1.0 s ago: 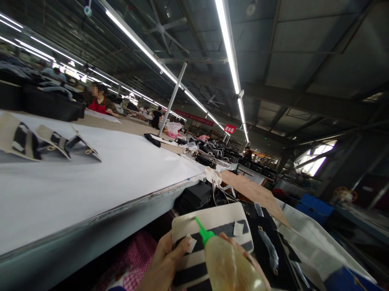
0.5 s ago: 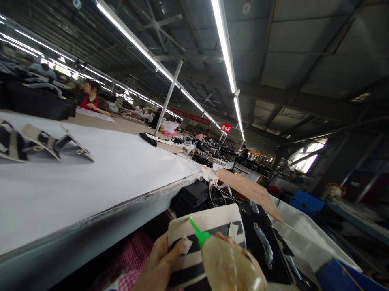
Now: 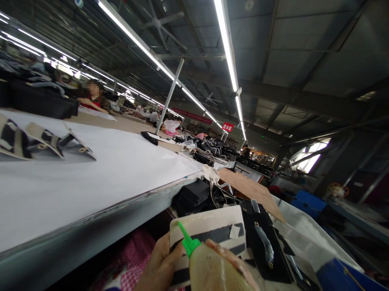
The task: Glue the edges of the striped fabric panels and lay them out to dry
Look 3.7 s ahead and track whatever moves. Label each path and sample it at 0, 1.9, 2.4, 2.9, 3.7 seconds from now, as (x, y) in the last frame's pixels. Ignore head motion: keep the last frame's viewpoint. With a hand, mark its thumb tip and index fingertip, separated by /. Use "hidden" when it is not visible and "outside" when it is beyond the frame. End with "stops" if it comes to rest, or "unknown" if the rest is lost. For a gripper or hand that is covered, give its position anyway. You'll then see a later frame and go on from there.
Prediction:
glue bottle with green nozzle: hidden (265, 254) (258, 261) (273, 258) (252, 262)
beige panel with black stripes: (208, 238) (192, 247) (189, 249) (190, 250) (187, 246)
left hand: (193, 237)/(197, 228) (173, 235)/(180, 228) (173, 236)/(181, 227) (171, 236)/(180, 228) (170, 233)/(176, 224)

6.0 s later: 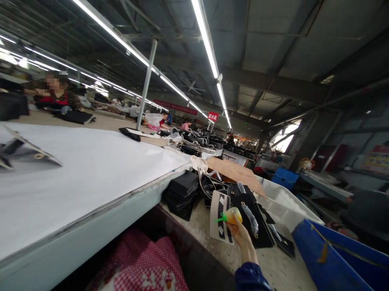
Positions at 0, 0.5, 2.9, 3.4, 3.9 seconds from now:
glue bottle with green nozzle: (232, 217) (226, 224) (212, 244) hidden hidden
beige panel with black stripes: (220, 217) (220, 217) (196, 232) (197, 227) (194, 225)
right hand: (233, 216)/(233, 215) (227, 224)/(226, 220) (216, 231)/(212, 225) unknown

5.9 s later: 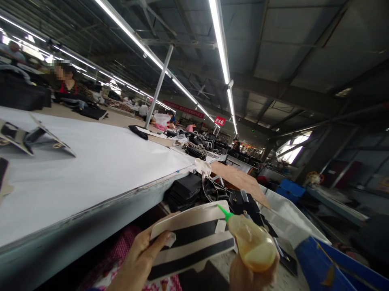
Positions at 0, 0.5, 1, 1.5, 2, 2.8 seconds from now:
glue bottle with green nozzle: (250, 241) (257, 234) (258, 243) (269, 249) (255, 250) (228, 258)
right hand: (243, 238)/(256, 229) (243, 232)/(266, 228) (257, 246)/(267, 231) (254, 239)/(277, 240) (258, 253)/(262, 230) (235, 241)/(227, 238)

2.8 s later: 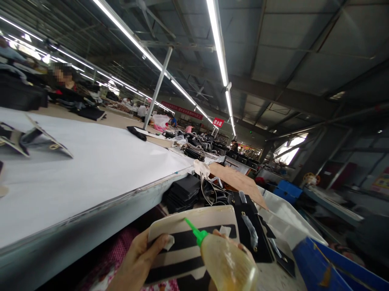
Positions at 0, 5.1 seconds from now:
glue bottle with green nozzle: (226, 260) (208, 223)
beige panel with black stripes: (191, 242) (83, 141)
left hand: (174, 232)/(180, 220) (176, 228)/(173, 230)
right hand: (233, 243)/(226, 240) (211, 222)/(204, 215)

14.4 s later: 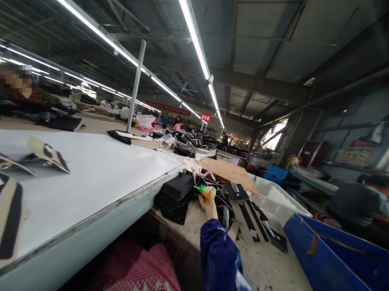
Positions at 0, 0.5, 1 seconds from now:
glue bottle with green nozzle: (208, 192) (239, 215) (240, 233)
beige panel with black stripes: hidden (207, 201) (191, 236)
right hand: (210, 190)/(207, 190) (242, 212)/(236, 209) (247, 234)/(236, 225)

